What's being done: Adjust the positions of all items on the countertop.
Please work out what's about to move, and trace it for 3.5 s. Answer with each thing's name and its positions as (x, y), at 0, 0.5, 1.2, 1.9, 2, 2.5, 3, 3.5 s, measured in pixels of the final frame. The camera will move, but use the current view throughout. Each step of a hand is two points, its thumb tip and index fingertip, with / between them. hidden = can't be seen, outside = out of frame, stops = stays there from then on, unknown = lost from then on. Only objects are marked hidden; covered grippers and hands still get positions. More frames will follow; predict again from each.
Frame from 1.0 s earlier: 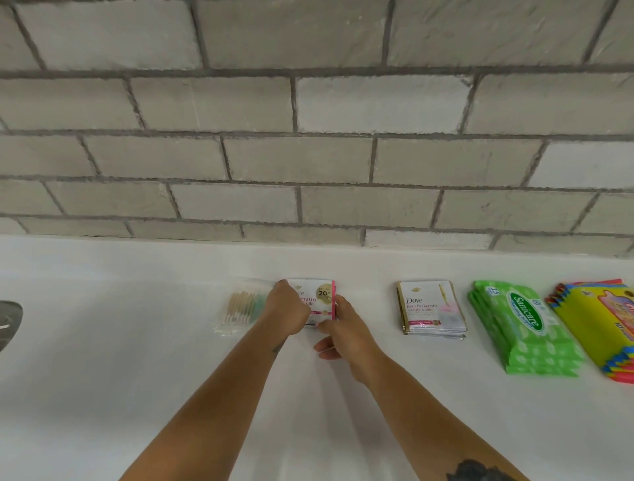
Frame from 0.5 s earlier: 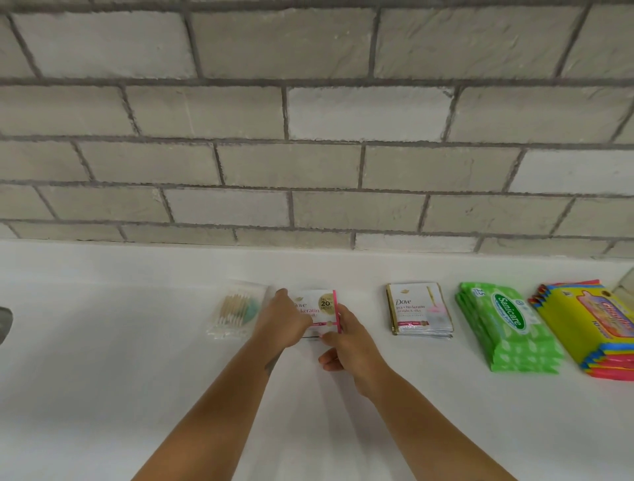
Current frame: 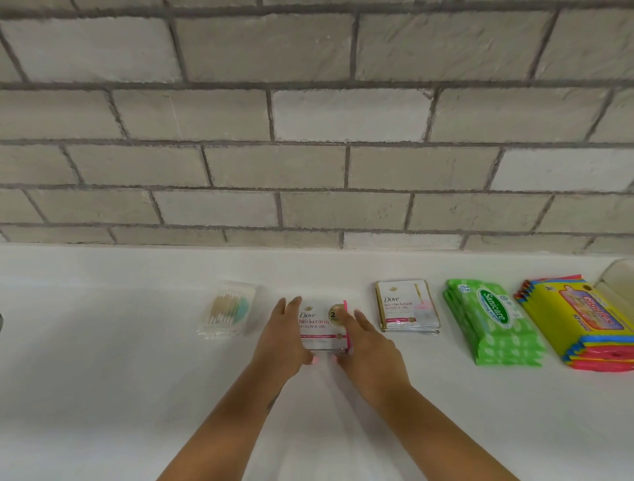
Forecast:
pink-edged Dove sachet stack: (323, 326) (326, 318) (333, 303) stops
clear bag of cotton swabs: (227, 309) (227, 309) (227, 309) (228, 306) (231, 309) (237, 310) (236, 311) (250, 311)
left hand: (319, 360)/(295, 296) (312, 342)/(315, 304) (322, 321)/(322, 288) (208, 295)/(193, 283) (211, 299)/(193, 294) (224, 306)/(217, 317) (223, 311)/(218, 324) (241, 311)/(243, 316)
right hand: (336, 348)/(333, 306) (339, 338)/(326, 317) (351, 323)/(336, 304) (246, 328)/(256, 296) (239, 330)/(247, 298) (240, 333)/(247, 303) (235, 331)/(242, 308) (250, 328)/(255, 305)

